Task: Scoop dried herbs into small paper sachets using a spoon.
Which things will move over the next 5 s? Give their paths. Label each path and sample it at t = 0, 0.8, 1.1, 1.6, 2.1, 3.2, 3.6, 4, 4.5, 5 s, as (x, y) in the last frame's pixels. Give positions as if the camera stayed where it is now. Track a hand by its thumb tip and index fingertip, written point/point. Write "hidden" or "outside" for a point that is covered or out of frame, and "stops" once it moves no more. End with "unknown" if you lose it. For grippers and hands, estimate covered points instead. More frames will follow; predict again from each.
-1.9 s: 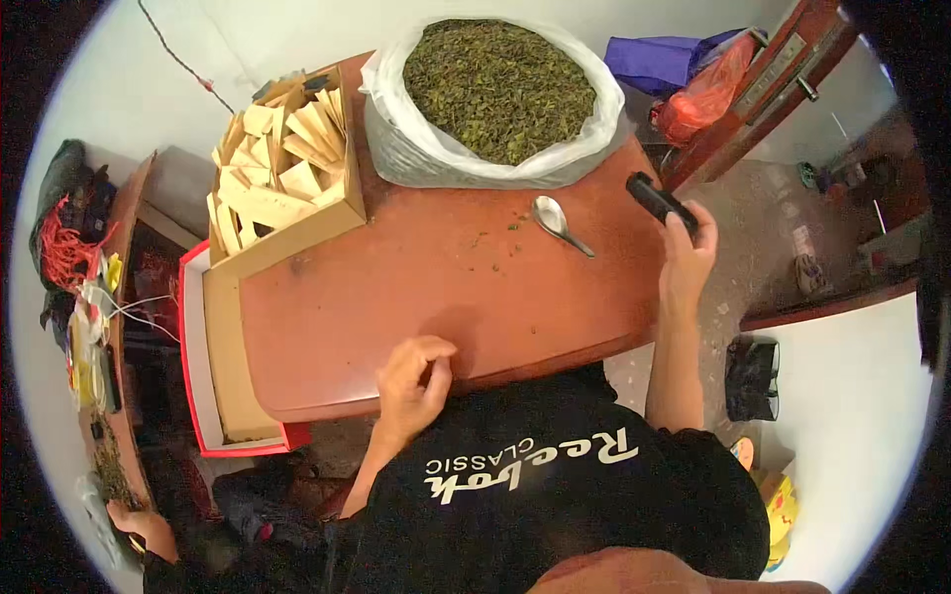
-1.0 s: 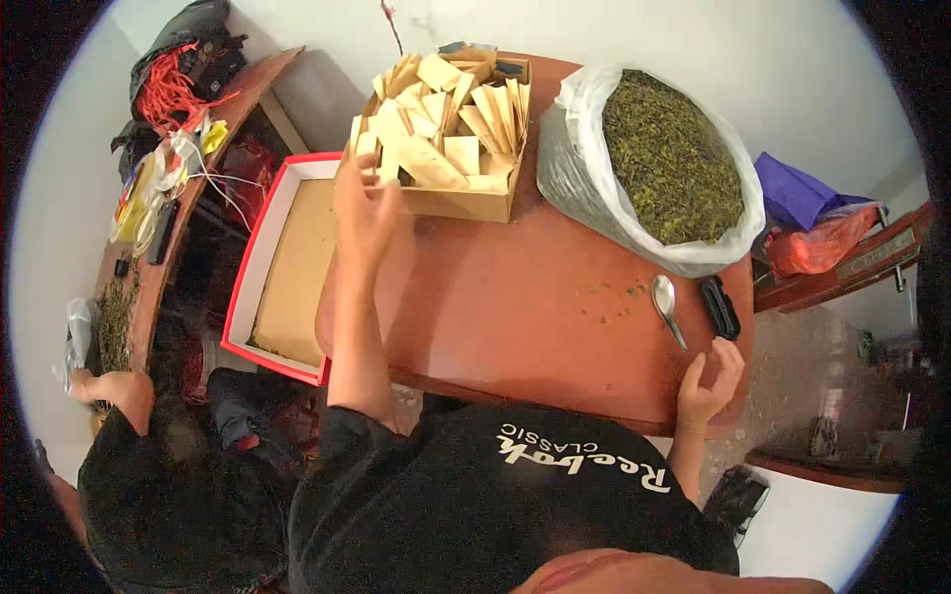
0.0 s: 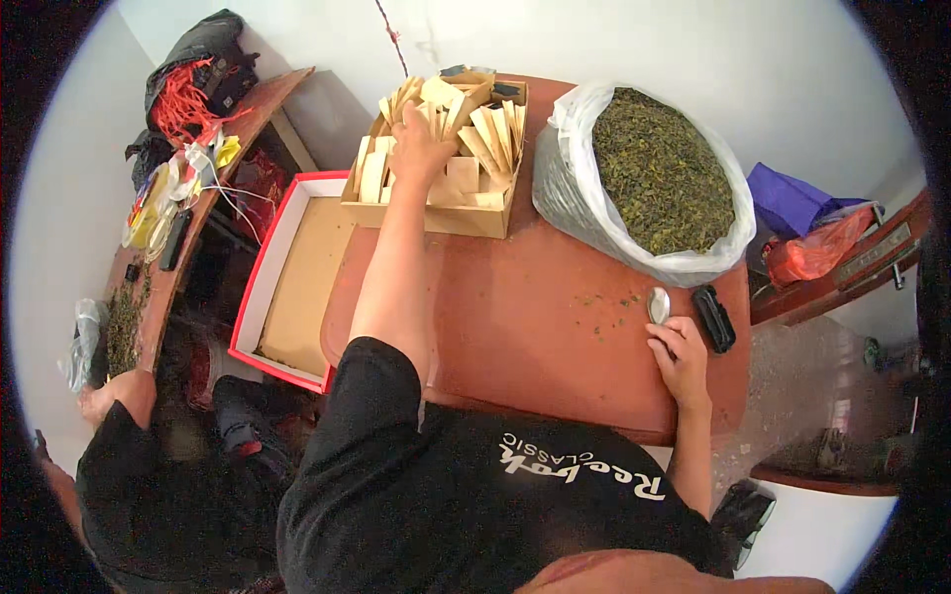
metal spoon: (660, 313) (659, 312) (660, 312) (660, 314) (656, 315) (663, 282) (623, 275) (626, 262) (619, 266) (609, 264)
bunch of kraft paper sachets: (428, 116) (423, 97) (609, 235) (609, 309) stops
kraft paper sachet: hidden hidden (496, 188) (527, 229) (522, 243) (576, 245) (579, 253) (586, 254) (582, 258) (571, 253)
left hand: (454, 140)/(408, 102) (429, 125)/(390, 83) (566, 242)/(592, 206) (572, 322)/(615, 282) (497, 265)/(526, 239) (579, 265)/(588, 218) (578, 269)/(582, 222) (579, 272)/(584, 229) (577, 278)/(579, 234) (568, 269)/(568, 231)
right hand: (654, 342)/(653, 325) (656, 336)/(658, 326) (657, 336)/(659, 326) (659, 338)/(661, 328) (659, 338)/(663, 325) (682, 306)/(678, 299) (632, 286)/(632, 275) (651, 258)/(643, 255) (629, 282)/(626, 269) (612, 289)/(618, 270)

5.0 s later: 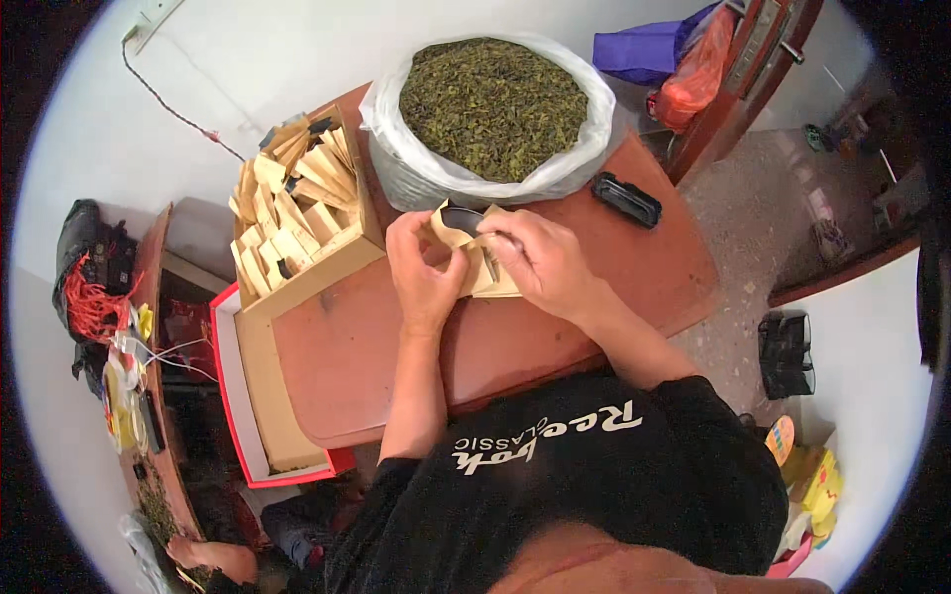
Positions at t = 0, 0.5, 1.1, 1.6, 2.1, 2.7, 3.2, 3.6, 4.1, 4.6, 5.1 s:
metal spoon: (473, 224) (487, 218) (493, 196) (487, 215) (478, 208) (491, 196) (486, 165) (478, 212) (479, 204) (485, 209) (487, 204)
right hand: (492, 244)/(487, 224) (510, 220)/(505, 214) (519, 203)/(511, 191) (507, 194)/(503, 199) (503, 195)/(494, 197) (499, 200)/(497, 190) (525, 172)/(510, 164) (495, 203)/(488, 203) (496, 187)/(486, 192) (506, 195)/(495, 198) (521, 204)/(516, 207)

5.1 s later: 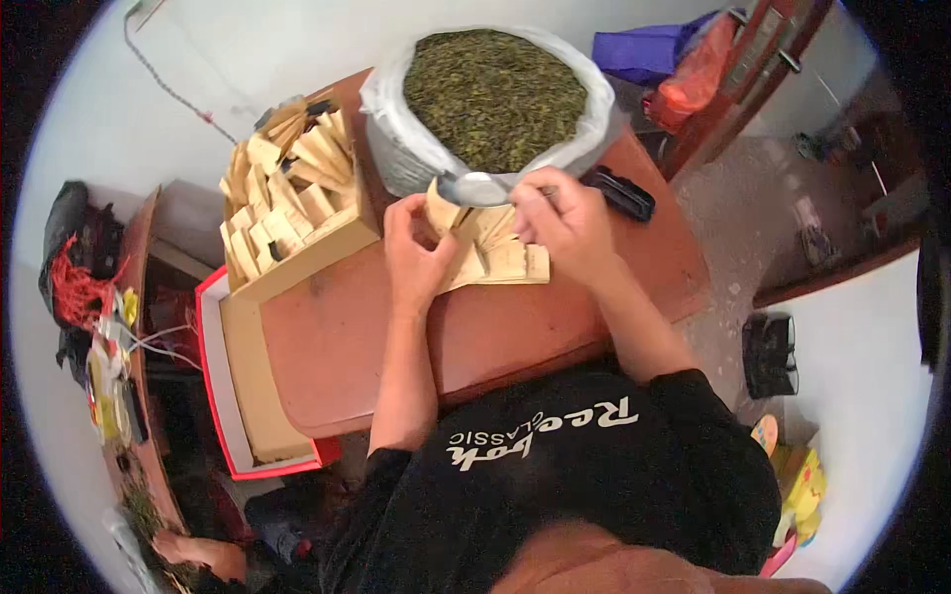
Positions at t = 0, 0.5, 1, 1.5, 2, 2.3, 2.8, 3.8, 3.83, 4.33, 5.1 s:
metal spoon: (487, 190) (545, 164) (532, 143) (543, 136) (530, 134) (504, 156) (517, 134) (536, 158) (538, 161) (516, 155) (503, 161)
kraft paper sachet: (443, 211) (441, 210) (458, 175) (465, 177) (464, 179) stops
left hand: (449, 228)/(427, 200) (449, 229)/(423, 199) (466, 198)/(441, 172) (471, 203)/(444, 176) stops
right hand: (521, 191)/(515, 195) (578, 149)/(566, 162) (537, 123)/(538, 142) (564, 110)/(553, 121) (553, 106)/(542, 120) (518, 129)/(512, 141) (538, 121)/(530, 122) (558, 127)/(556, 148) (556, 129)/(554, 150) (535, 119)/(527, 134) (514, 138)/(516, 148)

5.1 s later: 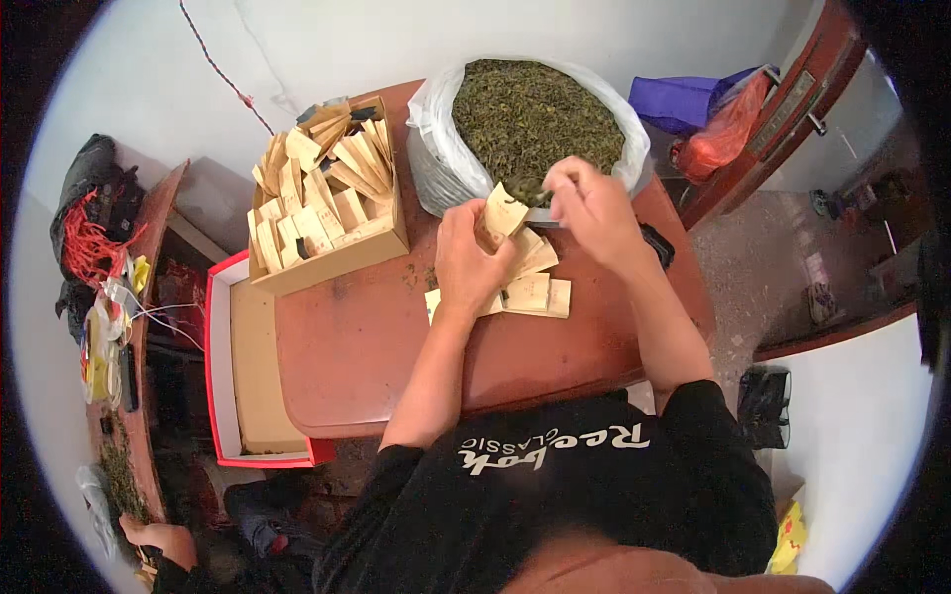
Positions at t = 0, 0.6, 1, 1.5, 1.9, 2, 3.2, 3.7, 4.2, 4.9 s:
metal spoon: (541, 196) (565, 194) (548, 188) (550, 193) (531, 204) (545, 178) (610, 165) (643, 173) (667, 175) (667, 178)
kraft paper sachet: (502, 214) (502, 214) (502, 214) (502, 214) (502, 217) (500, 217) (391, 257) (241, 302) (296, 253) (304, 248)
left hand: (506, 237)/(484, 207) (503, 237)/(483, 208) (505, 237)/(483, 209) (506, 237)/(484, 208) (510, 238)/(487, 207) (510, 237)/(485, 206) (402, 273)/(360, 246) (254, 305)/(236, 303) (306, 261)/(286, 257) (309, 254)/(294, 250)
right hand: (555, 176)/(554, 185) (581, 179)/(580, 189) (569, 164)/(560, 175) (583, 163)/(572, 177) (551, 196)/(548, 192) (566, 191)/(560, 183) (650, 181)/(637, 168) (676, 190)/(661, 179) (698, 196)/(686, 185) (695, 196)/(681, 186)

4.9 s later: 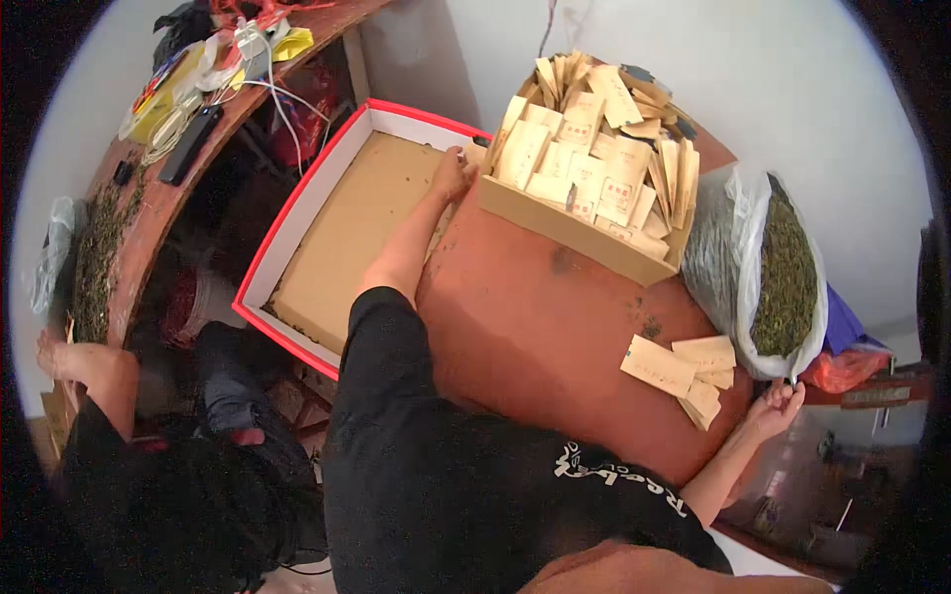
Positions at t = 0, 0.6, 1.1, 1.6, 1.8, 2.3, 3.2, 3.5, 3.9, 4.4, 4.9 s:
metal spoon: (795, 367) (799, 369) (767, 359) (733, 363) (735, 369) (744, 365) (763, 353) (754, 326) (758, 318) (755, 327) (740, 333)
kraft paper sachet: (658, 365) (658, 365) (652, 354) (671, 331) (686, 333) (708, 334) (698, 317) (698, 307) (701, 307) (698, 309) (697, 315)
left hand: (477, 165)/(460, 147) (413, 146)/(397, 124) (631, 368)/(665, 332) (655, 349)/(675, 311) (671, 348)/(695, 314) (696, 346)/(718, 318) (689, 334)/(703, 301) (690, 327)/(700, 293) (694, 325)/(703, 289) (690, 325)/(699, 288) (693, 334)/(700, 299)
right hand: (800, 395)/(798, 380) (804, 401)/(805, 384) (784, 391)/(782, 377) (746, 383)/(740, 370) (744, 386)/(740, 374) (754, 384)/(747, 370) (784, 369)/(771, 364) (771, 318)/(757, 325) (782, 320)/(769, 316) (784, 337)/(772, 333) (735, 352)/(737, 339)

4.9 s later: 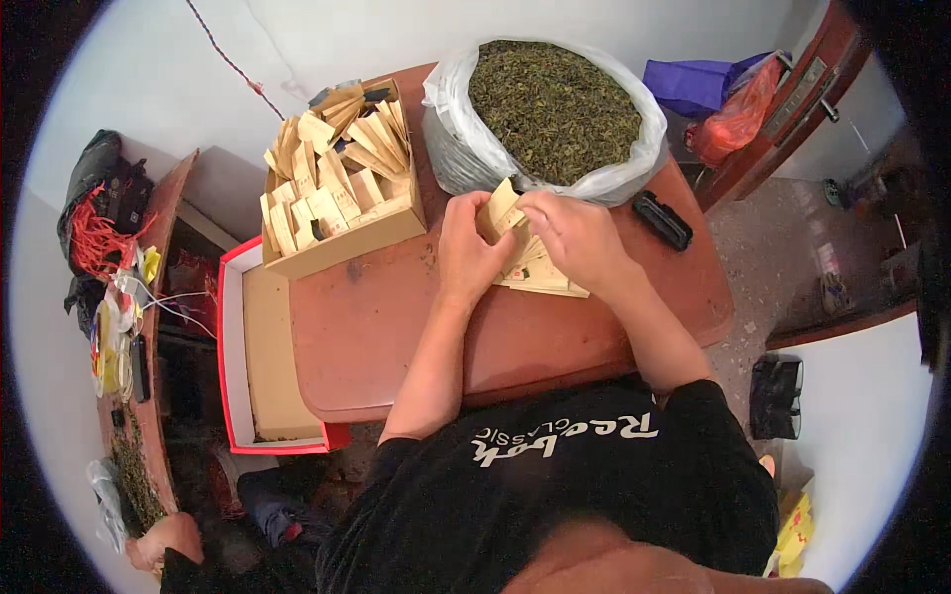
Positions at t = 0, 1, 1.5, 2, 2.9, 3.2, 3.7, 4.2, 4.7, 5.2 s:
metal spoon: (523, 193) (577, 166) (584, 159) (545, 189) (568, 166) (581, 172) (568, 162) (551, 175) (539, 172) (558, 168)
right hand: (534, 211)/(529, 199) (598, 142)/(590, 154) (624, 139)/(609, 148) (570, 161)/(564, 173) (595, 151)/(586, 161) (591, 147)/(590, 169) (593, 142)/(583, 153) (591, 151)/(579, 163) (557, 185)/(554, 179) (581, 164)/(574, 167)

